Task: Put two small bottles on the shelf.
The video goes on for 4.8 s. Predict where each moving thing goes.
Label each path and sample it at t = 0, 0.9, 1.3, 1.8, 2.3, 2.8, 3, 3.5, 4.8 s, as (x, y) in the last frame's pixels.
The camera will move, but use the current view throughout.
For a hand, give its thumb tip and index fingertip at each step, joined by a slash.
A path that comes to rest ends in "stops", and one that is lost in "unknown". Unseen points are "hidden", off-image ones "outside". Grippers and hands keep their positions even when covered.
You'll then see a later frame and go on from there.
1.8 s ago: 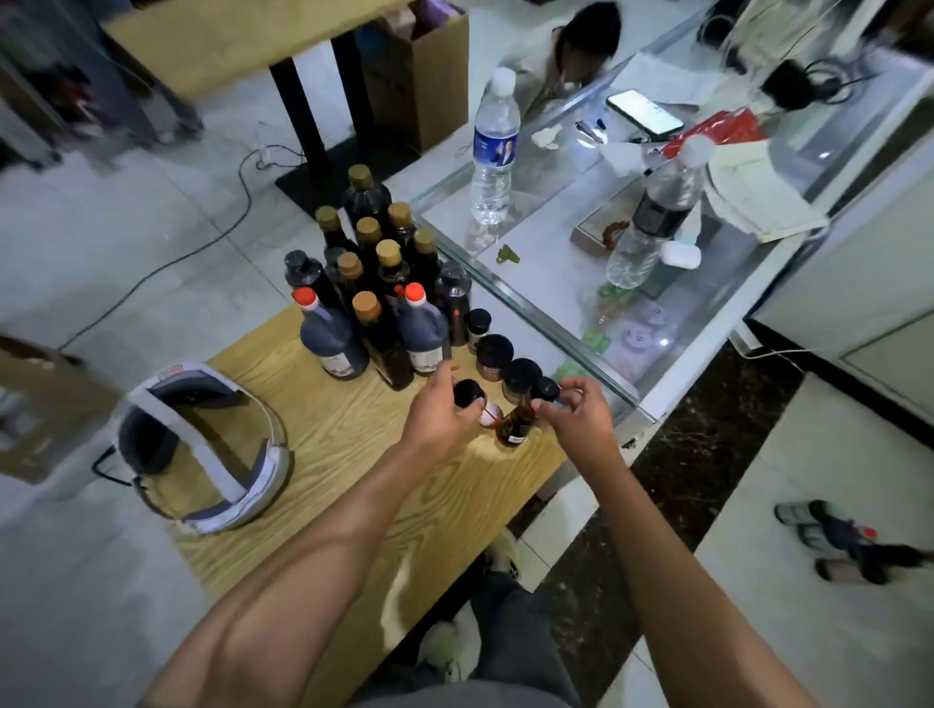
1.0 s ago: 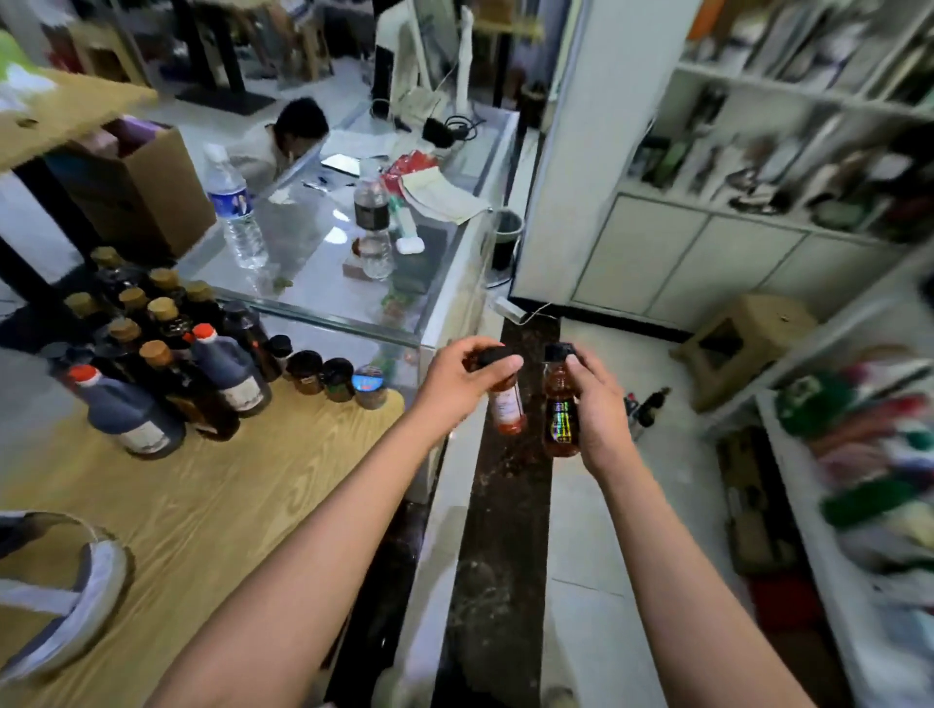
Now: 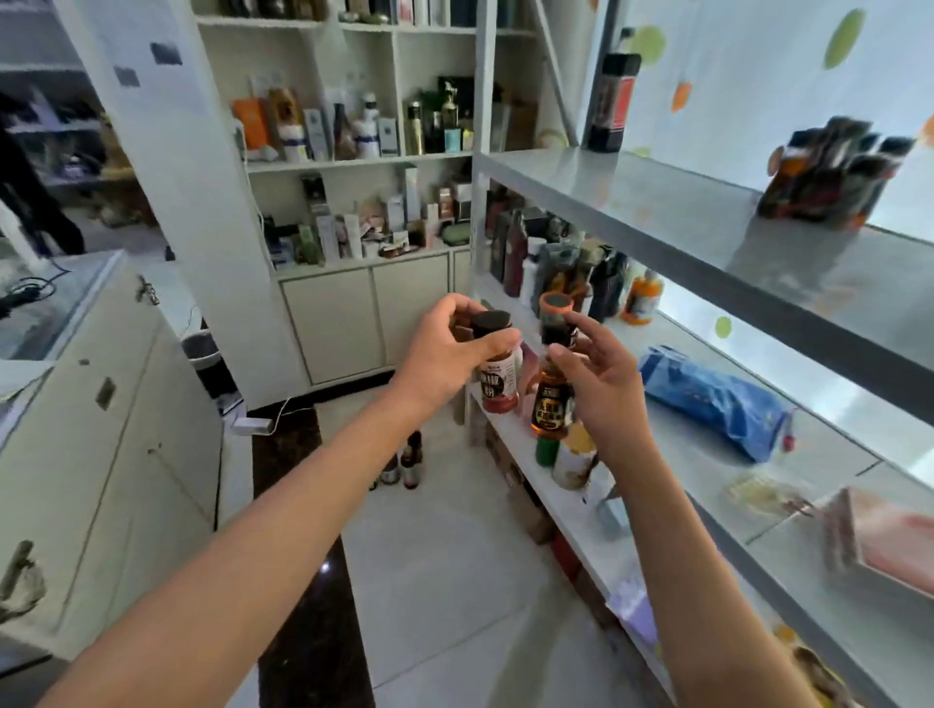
small red spice shaker with black cap: (496, 365) (722, 182) (757, 176) (808, 185) stops
small amber oil bottle with black label: (552, 388) (768, 191) (819, 159) (836, 181) (841, 183) (843, 186) (842, 184) (841, 180) (847, 188)
left hand: (518, 336)/(489, 318) (765, 142)/(724, 135) (788, 142)/(757, 138) (852, 154)/(822, 145) (830, 182)/(821, 155) (795, 189)/(805, 159) (765, 198)/(758, 181) (783, 211)/(766, 192) (754, 253)/(747, 257)
right hand: (554, 350)/(561, 317) (790, 164)/(806, 132) (838, 133)/(854, 112) (851, 158)/(864, 140) (846, 168)/(884, 146) (828, 219)/(843, 207) (828, 219)/(841, 205) (827, 216)/(838, 200) (789, 264)/(796, 271)

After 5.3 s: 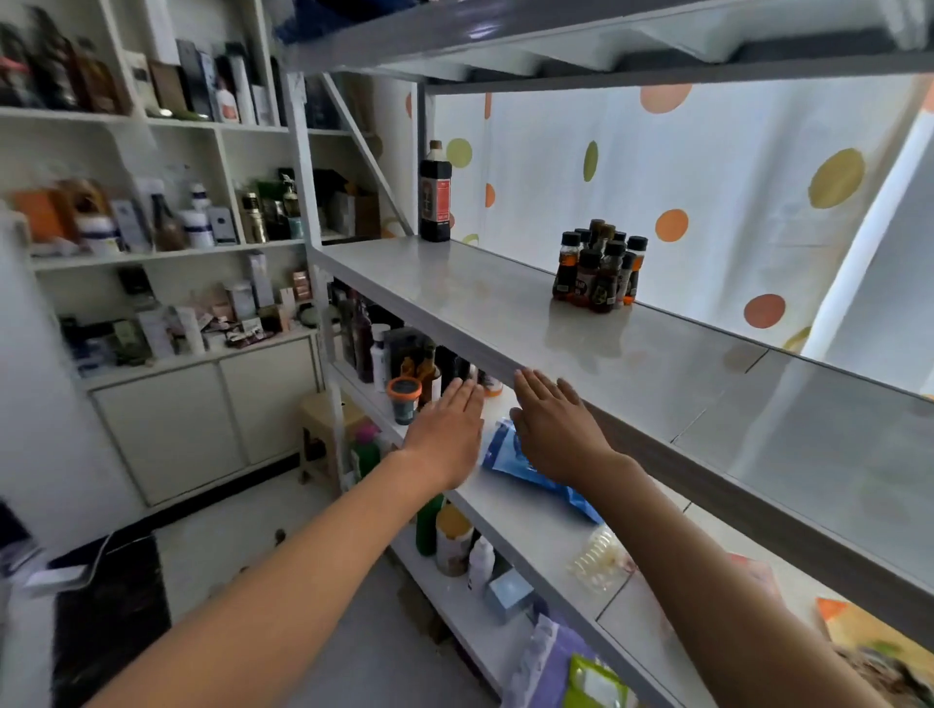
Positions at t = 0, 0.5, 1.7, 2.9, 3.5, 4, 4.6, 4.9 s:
left hand: (478, 418)/(476, 375) (53, 621)/(52, 530) unknown
right hand: (516, 406)/(517, 367) (113, 588)/(108, 522) unknown

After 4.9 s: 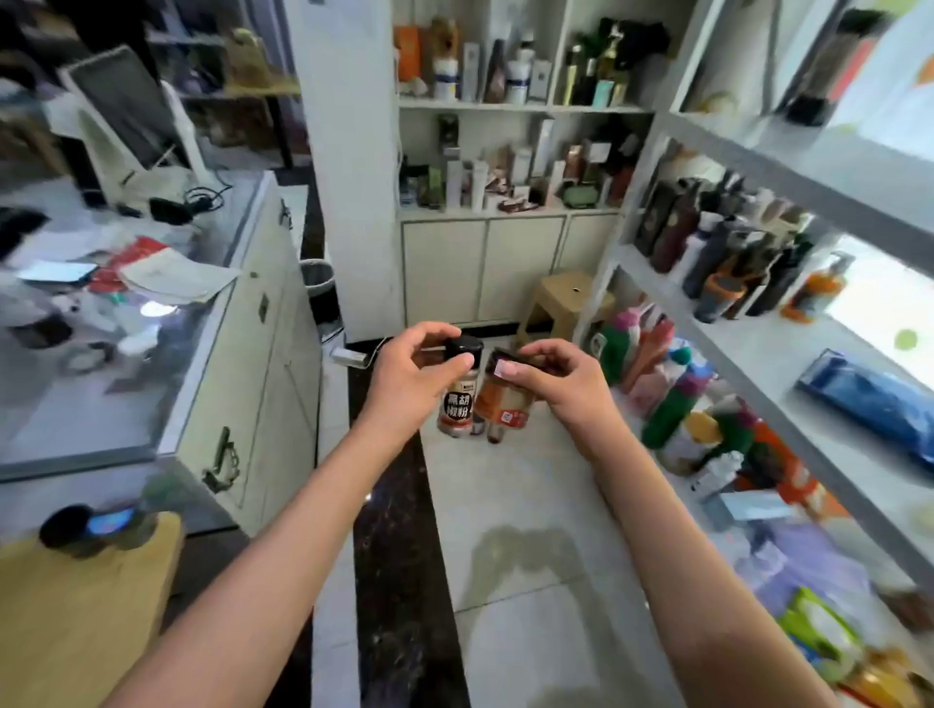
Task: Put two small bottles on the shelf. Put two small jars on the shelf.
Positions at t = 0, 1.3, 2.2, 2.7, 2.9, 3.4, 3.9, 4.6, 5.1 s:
small black pepper shaker: (458, 388) outside outside stops
small red-label jar with black lid: (508, 391) outside outside outside stops
left hand: (468, 363)/(460, 339) outside outside outside outside outside outside (863, 361)/(892, 310) (495, 428)/(492, 377)
right hand: (501, 369)/(519, 361) outside outside outside outside outside outside (898, 362)/(930, 328) (534, 419)/(540, 370)

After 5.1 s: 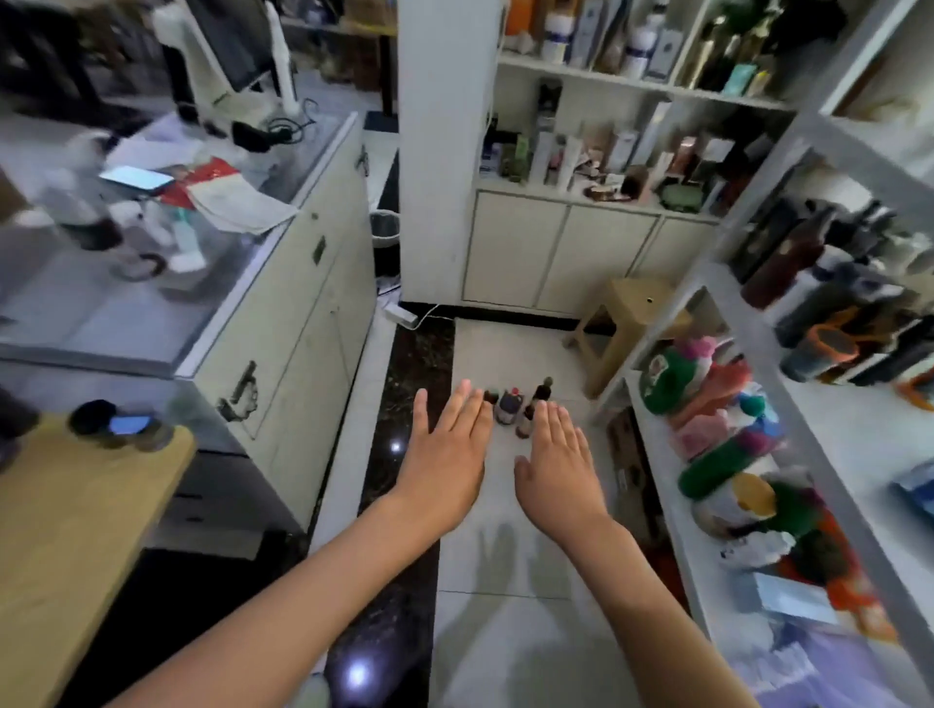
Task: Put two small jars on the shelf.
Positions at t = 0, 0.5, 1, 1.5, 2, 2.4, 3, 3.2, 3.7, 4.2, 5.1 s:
small green-label jar with black lid: (98, 423) (98, 423) (98, 423) (98, 423) (86, 434) (89, 489) (208, 480) (291, 455) (705, 432) outside outside
small jar with blue lid and label: (140, 431) (140, 431) (140, 431) (140, 431) (119, 441) (129, 460) (254, 470) (337, 456) (777, 467) outside outside
left hand: (475, 448)/(486, 390) (106, 506)/(97, 456) (39, 461)/(24, 423) (68, 442)/(46, 404) (82, 438)/(63, 429) (93, 493)/(65, 486) (196, 468)/(176, 444) (284, 432)/(268, 408) (749, 426)/(748, 395) outside outside
right hand: (523, 449)/(545, 394) (147, 476)/(158, 419) (95, 460)/(105, 423) (122, 428)/(108, 415) (129, 428)/(115, 426) (110, 458)/(124, 452) (226, 457)/(242, 435) (321, 441)/(329, 415) (790, 464)/(818, 441) outside outside

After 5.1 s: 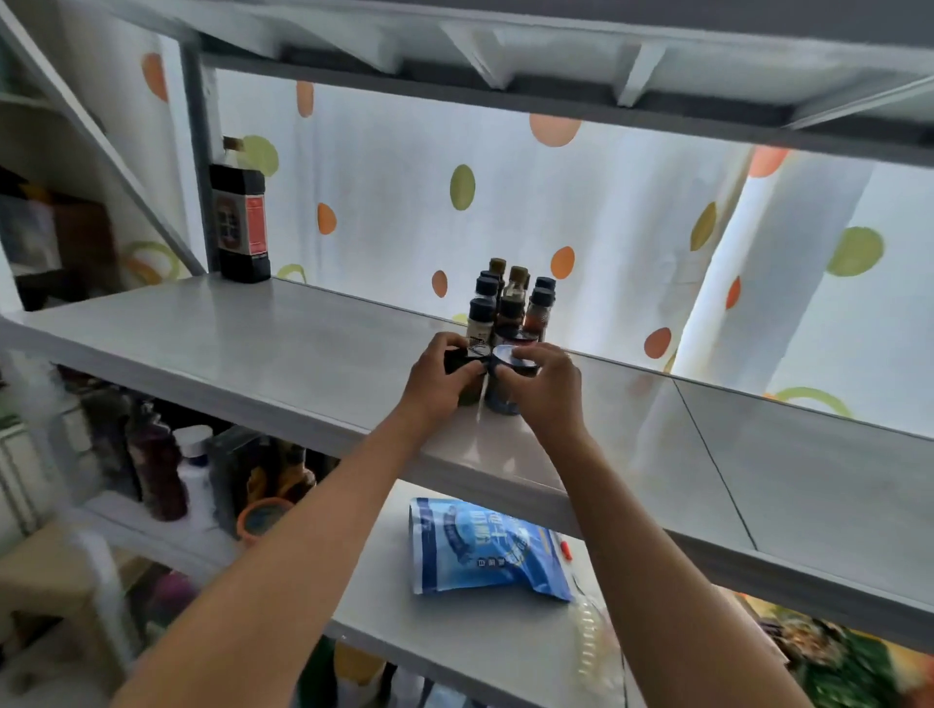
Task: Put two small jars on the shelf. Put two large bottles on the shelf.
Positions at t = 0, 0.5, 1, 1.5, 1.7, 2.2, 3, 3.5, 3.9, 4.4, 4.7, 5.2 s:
small green-label jar with black lid: (466, 374) (473, 359) (474, 358) (471, 355) (471, 355) (471, 355) (471, 355) hidden hidden hidden hidden hidden
left hand: (481, 362)/(466, 343) (477, 351)/(467, 334) (479, 351)/(472, 332) (460, 364)/(422, 329) (443, 390)/(417, 375) (471, 461)/(452, 425) outside unknown
right hand: (498, 365)/(510, 352) (500, 377)/(508, 346) (500, 376)/(509, 343) (495, 391)/(553, 354) (500, 414)/(550, 389) (532, 456)/(538, 436) outside unknown

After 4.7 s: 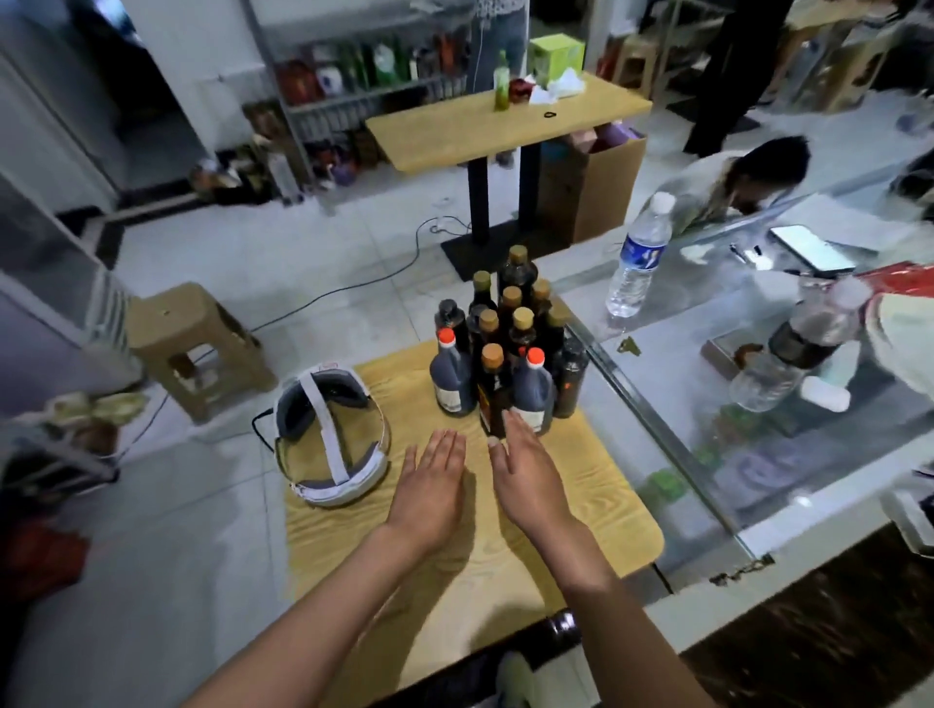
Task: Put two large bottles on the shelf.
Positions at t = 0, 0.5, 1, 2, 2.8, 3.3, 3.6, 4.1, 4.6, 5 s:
dark vinegar jug with red cap: (451, 375) (451, 375) (453, 370) (445, 435) (675, 652) outside hidden hidden hidden hidden
soy sauce bottle with tan cap and red label: (493, 391) (493, 391) (492, 394) (482, 460) (760, 695) outside hidden hidden hidden hidden
left hand: (452, 469)/(457, 424) (435, 373)/(429, 354) (451, 358)/(444, 328) (447, 417)/(437, 392) (719, 652)/(714, 606) unknown
right hand: (491, 437)/(503, 406) (482, 390)/(507, 367) (473, 380)/(493, 365) (466, 460)/(468, 430) outside/(841, 707) unknown

